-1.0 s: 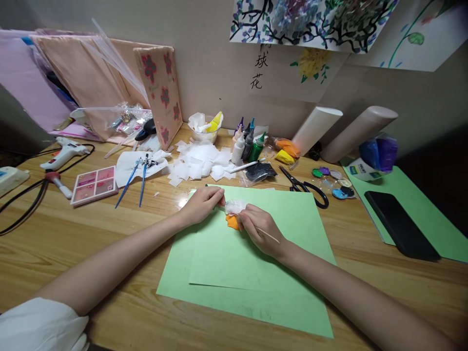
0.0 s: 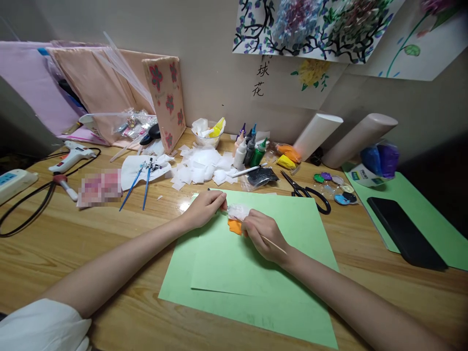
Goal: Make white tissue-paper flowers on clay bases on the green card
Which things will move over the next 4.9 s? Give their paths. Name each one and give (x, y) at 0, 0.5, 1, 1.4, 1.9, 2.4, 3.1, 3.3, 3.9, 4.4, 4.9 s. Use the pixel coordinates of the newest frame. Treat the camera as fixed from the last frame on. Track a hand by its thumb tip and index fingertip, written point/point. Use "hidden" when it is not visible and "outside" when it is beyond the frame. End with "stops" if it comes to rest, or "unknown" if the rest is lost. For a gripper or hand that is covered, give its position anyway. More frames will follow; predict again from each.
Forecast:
wooden-colored clay sculpting tool: (264, 238) (275, 245) (274, 243) (274, 241) (259, 236) (264, 229) (265, 237) (262, 235) (264, 235) (260, 229) (259, 232)
white tissue-paper square: hidden hidden hidden (200, 178) (212, 188) (234, 228) (233, 224) (234, 222) hidden hidden hidden
left hand: (227, 194)/(225, 211) (200, 180)/(195, 173) (193, 173)/(195, 173) (204, 174)/(206, 177) (217, 186)/(220, 188) (235, 222)/(236, 224) (233, 214)/(233, 214) stops
right hand: (246, 223)/(246, 238) (260, 228)/(257, 248) (259, 227)/(256, 246) (260, 226)/(257, 245) (244, 226)/(245, 240) (249, 217)/(247, 235) (249, 224)/(247, 240) (246, 223)/(246, 238) (248, 221)/(247, 239) (244, 217)/(246, 234) (243, 220)/(246, 238)

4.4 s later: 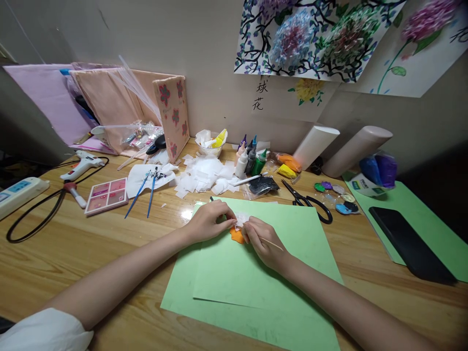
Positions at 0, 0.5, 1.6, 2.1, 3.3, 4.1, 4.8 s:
wooden-colored clay sculpting tool: (262, 238) (261, 241) (275, 251) (274, 252) (287, 241) (278, 245) (272, 244)
left hand: (235, 221)/(234, 222) (235, 221)/(233, 221) (211, 192)/(210, 178) (211, 192)/(204, 176) (250, 239)/(246, 227) (238, 234)/(241, 228) (238, 231)/(238, 234)
right hand: (246, 225)/(248, 243) (245, 229)/(248, 247) (260, 235)/(258, 254) (261, 235)/(258, 254) (276, 224)/(268, 248) (266, 231)/(264, 254) (259, 231)/(257, 250)

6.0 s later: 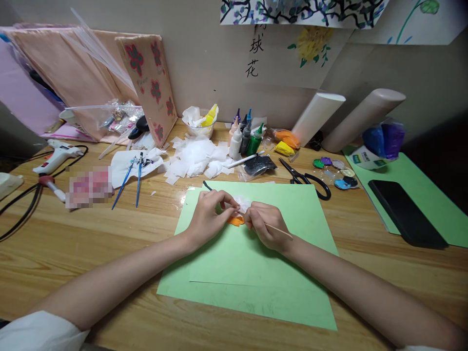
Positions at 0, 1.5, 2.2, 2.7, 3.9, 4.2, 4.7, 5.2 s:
wooden-colored clay sculpting tool: (266, 225) (270, 242) (278, 223) (277, 225) (280, 247) (267, 240) (264, 220) (265, 226)
white tissue-paper square: hidden hidden hidden (211, 174) (233, 216) (234, 216) hidden hidden
left hand: (236, 208)/(237, 209) (218, 190)/(221, 191) (210, 179)/(213, 172) (201, 176)/(205, 173) (229, 210)/(229, 205) (230, 211)/(229, 207) (221, 197)/(223, 201) (222, 197)/(223, 201)
right hand: (252, 212)/(250, 231) (252, 227)/(252, 239) (269, 208)/(259, 229) (265, 210)/(257, 231) (265, 233)/(259, 247) (251, 224)/(252, 239) (249, 206)/(249, 227) (250, 211)/(248, 230)

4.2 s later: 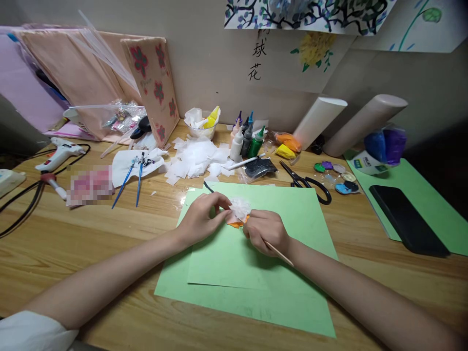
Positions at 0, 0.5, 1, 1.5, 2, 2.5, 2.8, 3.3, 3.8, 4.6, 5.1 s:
wooden-colored clay sculpting tool: (266, 243) (264, 223) (265, 229) (263, 221) (270, 226) (264, 218) (273, 231) (292, 205) (289, 200) (294, 192) (285, 200)
white tissue-paper square: hidden hidden hidden hidden hidden hidden hidden hidden hidden (261, 228) (257, 212)
left hand: (230, 212)/(229, 208) (221, 198)/(223, 203) (222, 199)/(223, 203) (225, 202)/(226, 206) (232, 214)/(233, 216) (226, 205)/(228, 209) (211, 188)/(216, 192) (207, 186)/(207, 186) (215, 188)/(212, 185) (261, 220)/(258, 220) (256, 207)/(254, 210)
right hand: (250, 226)/(251, 242) (249, 208)/(248, 229) (250, 213)/(248, 232) (246, 205)/(246, 227) (254, 209)/(251, 232) (248, 203)/(251, 225) (259, 215)/(260, 237) (284, 185)/(277, 214) (287, 179)/(278, 208) (307, 171)/(297, 198) (272, 186)/(278, 214)

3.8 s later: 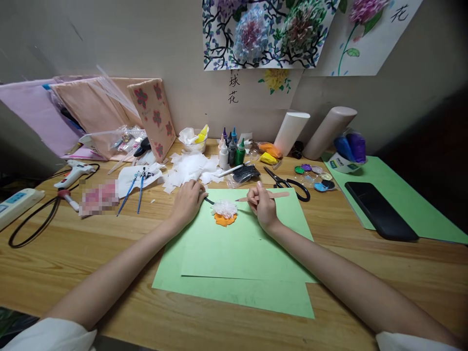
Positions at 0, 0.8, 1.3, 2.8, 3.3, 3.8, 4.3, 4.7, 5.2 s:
white tissue-paper square: hidden (245, 224) (241, 211) (240, 208) (241, 209) stops
left hand: (207, 194)/(204, 191) (245, 217)/(242, 217) (241, 207)/(239, 210) (216, 196)/(215, 204) stops
right hand: (260, 179)/(257, 205) (278, 173)/(274, 196) (250, 187)/(258, 211) (244, 190)/(252, 211) (250, 185)/(256, 209) (245, 188)/(254, 212) (244, 191)/(252, 214) (252, 186)/(258, 212) (247, 189)/(254, 213)

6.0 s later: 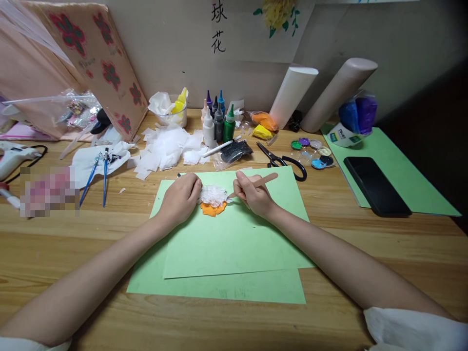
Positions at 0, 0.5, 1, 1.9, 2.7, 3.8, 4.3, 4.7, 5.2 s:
wooden-colored clay sculpting tool: (253, 186) (250, 188) (259, 177) (257, 178) (263, 218) (262, 201) (247, 205) (265, 223) (253, 212)
white tissue-paper square: hidden hidden hidden (190, 170) (226, 204) (200, 179) (218, 198) stops
white tissue-paper square: hidden hidden hidden hidden hidden (232, 200) (225, 207) stops
left hand: (200, 181)/(199, 191) (200, 181)/(198, 191) (197, 179)/(199, 166) (186, 169)/(183, 163) (225, 205)/(222, 195) (191, 176)/(185, 172) (221, 203)/(220, 198) (220, 202)/(220, 202) (207, 185)/(205, 192)
right hand: (236, 172)/(246, 200) (232, 176)/(242, 201) (251, 160)/(251, 189) (250, 160)/(247, 190) (246, 205)/(249, 227) (240, 193)/(247, 194) (230, 200)/(233, 203) (252, 210)/(249, 230) (236, 200)/(240, 220)

